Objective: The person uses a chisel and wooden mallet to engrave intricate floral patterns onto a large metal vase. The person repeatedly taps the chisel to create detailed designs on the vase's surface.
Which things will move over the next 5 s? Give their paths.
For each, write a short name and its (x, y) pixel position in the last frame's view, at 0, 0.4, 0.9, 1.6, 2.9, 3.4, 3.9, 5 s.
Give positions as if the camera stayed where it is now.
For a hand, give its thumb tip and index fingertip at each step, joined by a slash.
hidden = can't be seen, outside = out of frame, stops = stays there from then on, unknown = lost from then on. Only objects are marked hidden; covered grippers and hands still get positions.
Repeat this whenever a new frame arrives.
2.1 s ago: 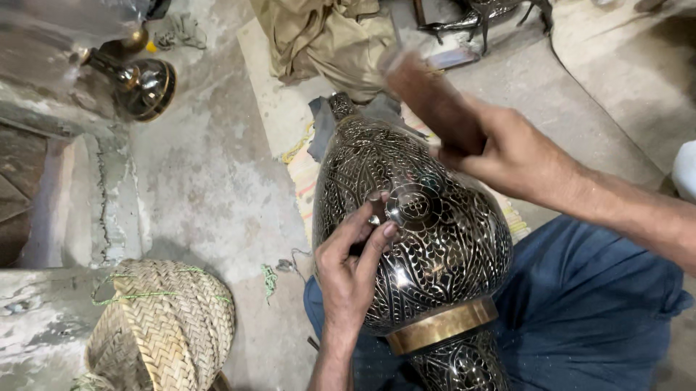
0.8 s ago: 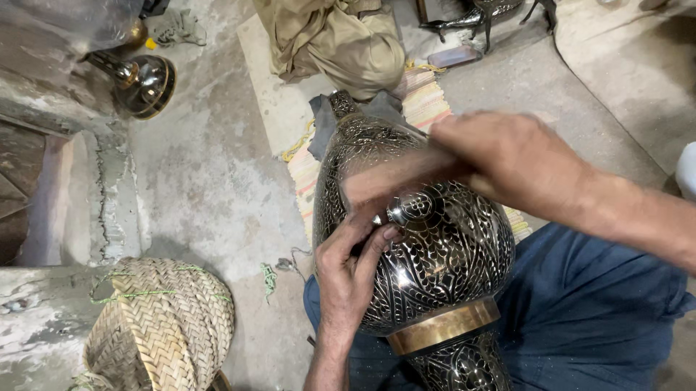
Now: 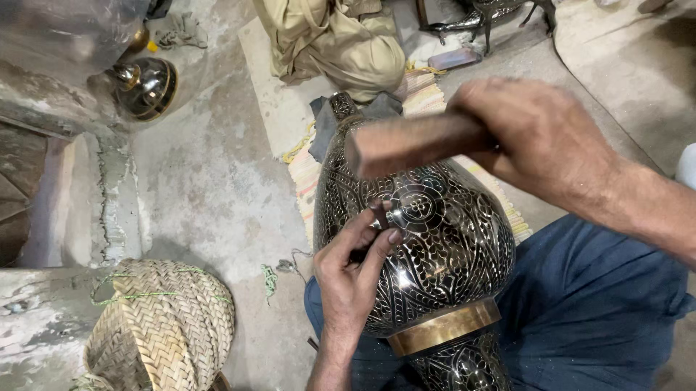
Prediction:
wooden mallet stick: (435, 141) (441, 129) (445, 170) (456, 169) (452, 182) (479, 162) (458, 187) (521, 155)
small metal chisel: (382, 216) (382, 213) (382, 213) (399, 212) (398, 220) (406, 210) (403, 215) (399, 208)
left hand: (389, 234)/(378, 209) (387, 234)/(375, 208) (390, 231)/(386, 208) (403, 233)/(397, 202) (403, 235)/(404, 209) (400, 236)/(403, 207) (400, 235)/(401, 205) (396, 232)/(398, 204)
right hand: (456, 142)/(459, 109) (458, 162)/(453, 140) (471, 176)/(467, 164) (475, 164)/(474, 143) (485, 174)/(480, 155) (476, 191)/(474, 172) (488, 197)/(483, 176) (493, 164)/(499, 156)

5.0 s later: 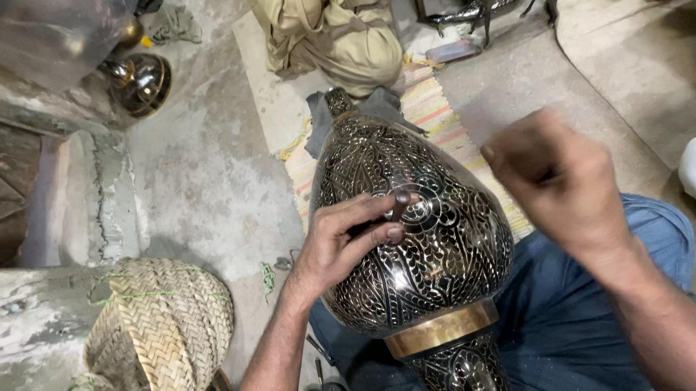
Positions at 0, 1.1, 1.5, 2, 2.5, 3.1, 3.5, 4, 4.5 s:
wooden mallet stick: (527, 152) (469, 169) (578, 94) (487, 154) (471, 157) (453, 183) (453, 177) (451, 184) (449, 172)
small metal chisel: (399, 206) (384, 205) (390, 206) (389, 206) (390, 206) (387, 213) (388, 208) (384, 217) (387, 193)
left hand: (395, 232)/(398, 203) (386, 224)/(388, 199) (391, 229)/(395, 200) (390, 230)/(393, 200) (391, 229)/(394, 200) (388, 229)/(390, 206) (385, 228)/(386, 197) (387, 231)/(388, 205) (399, 211)/(383, 186)
right hand: (497, 161)/(504, 153) (480, 176)/(484, 156) (489, 142)/(496, 130) (482, 168)/(492, 152) (482, 179)/(493, 156) (497, 190)/(487, 162) (496, 198)/(489, 173) (491, 176)/(484, 165) (473, 184)/(453, 150)

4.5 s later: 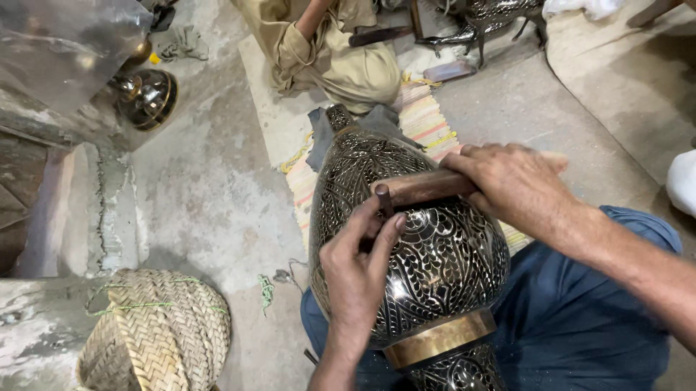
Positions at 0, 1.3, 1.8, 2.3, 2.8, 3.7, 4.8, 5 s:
wooden mallet stick: (446, 182) (450, 106) (437, 145) (439, 164) (439, 168) (449, 154) (452, 162) (461, 140)
small metal chisel: (385, 202) (395, 196) (397, 196) (396, 200) (397, 203) (403, 197) stops
left hand: (396, 219)/(381, 195) (402, 213)/(392, 187) (403, 214)/(391, 190) (402, 216)/(394, 193) (403, 219)/(393, 193) (407, 214)/(400, 190) stops
right hand: (469, 194)/(449, 161) (456, 157)/(449, 126) (474, 174)/(453, 145) (472, 177)/(466, 152) (468, 173)/(462, 152) (476, 162)/(465, 131) (487, 164)/(481, 150) (486, 160)/(481, 132)

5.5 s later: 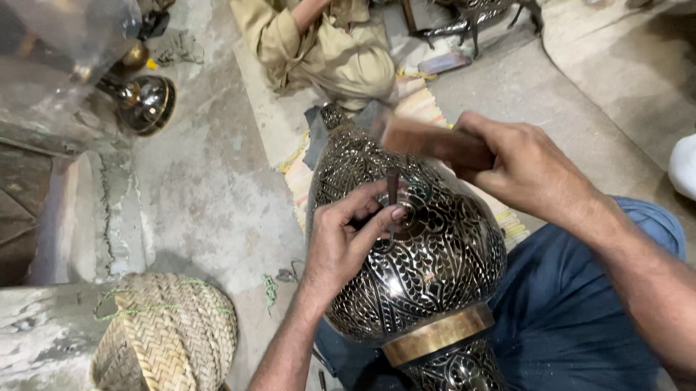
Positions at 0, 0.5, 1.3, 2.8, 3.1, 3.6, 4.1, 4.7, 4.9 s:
wooden mallet stick: (444, 143) (440, 160) (450, 149) (444, 166) (473, 126) (442, 168) (442, 148) (428, 113) (422, 127)
small metal chisel: (393, 191) (393, 201) (394, 192) (394, 201) (396, 196) (392, 199) (373, 203) stops
left hand: (394, 210)/(390, 181) (396, 218)/(389, 191) (395, 213)/(393, 186) (396, 217)/(391, 188) (396, 216)/(394, 185) (394, 217)/(391, 192) (380, 218)/(370, 194) stops
right hand: (460, 168)/(460, 146) (473, 164)/(457, 126) (473, 157)/(467, 136) (468, 175)/(458, 136) (460, 171)/(464, 125) (476, 183)/(473, 162) (458, 148)/(459, 132) (436, 151)/(443, 135) (450, 151)/(442, 136)

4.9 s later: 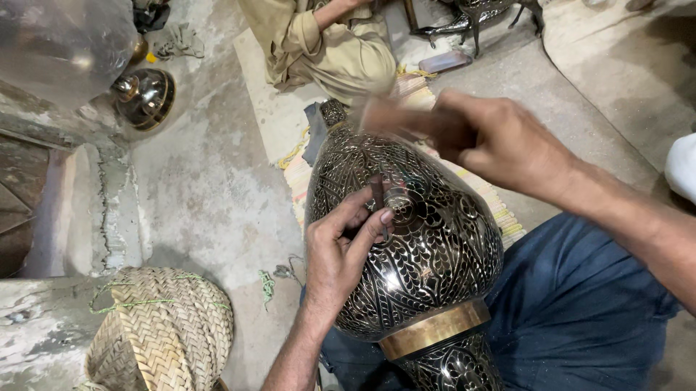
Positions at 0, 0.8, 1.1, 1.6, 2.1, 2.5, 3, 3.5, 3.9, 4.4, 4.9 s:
wooden mallet stick: (426, 123) (455, 88) (423, 144) (422, 163) (420, 162) (432, 119) (423, 163) (422, 164) (429, 129) (426, 152) (425, 126)
left hand: (383, 214)/(375, 190) (386, 215)/(378, 188) (384, 216)/(379, 191) (386, 219)/(383, 199) (385, 215)/(382, 195) (385, 218)/(381, 189) (389, 220)/(381, 198) (388, 220)/(386, 201) (385, 216)/(381, 190) stops
right hand: (454, 147)/(446, 131) (445, 145)/(453, 136) (436, 165)/(431, 139) (450, 165)/(438, 145) (447, 159)/(443, 147) (446, 157)/(449, 145) (455, 168)/(454, 145) (459, 167)/(453, 144) (459, 161)/(448, 134) (455, 166)/(443, 136) (453, 166)/(438, 144)

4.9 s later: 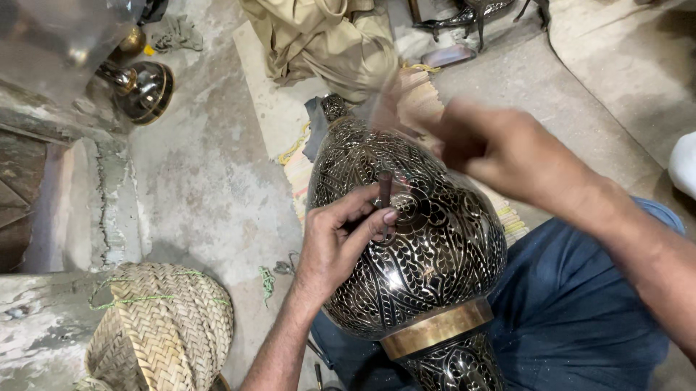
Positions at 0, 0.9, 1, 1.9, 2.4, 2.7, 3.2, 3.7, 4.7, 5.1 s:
wooden mallet stick: (430, 122) (453, 116) (427, 163) (435, 122) (503, 70) (482, 75) (462, 97) (442, 126) (441, 169) (444, 177)
small metal chisel: (385, 194) (382, 196) (383, 204) (382, 195) (380, 196) (382, 196) (381, 197) (381, 197) (379, 202) (379, 211)
right hand: (458, 162)/(443, 140) (450, 156)/(470, 146) (458, 167)/(453, 143) (459, 165)/(456, 143) (466, 127)/(475, 122) (458, 139)/(467, 117) (448, 156)/(455, 127) (461, 164)/(454, 141) (480, 169)/(467, 147) (476, 171)/(475, 150)

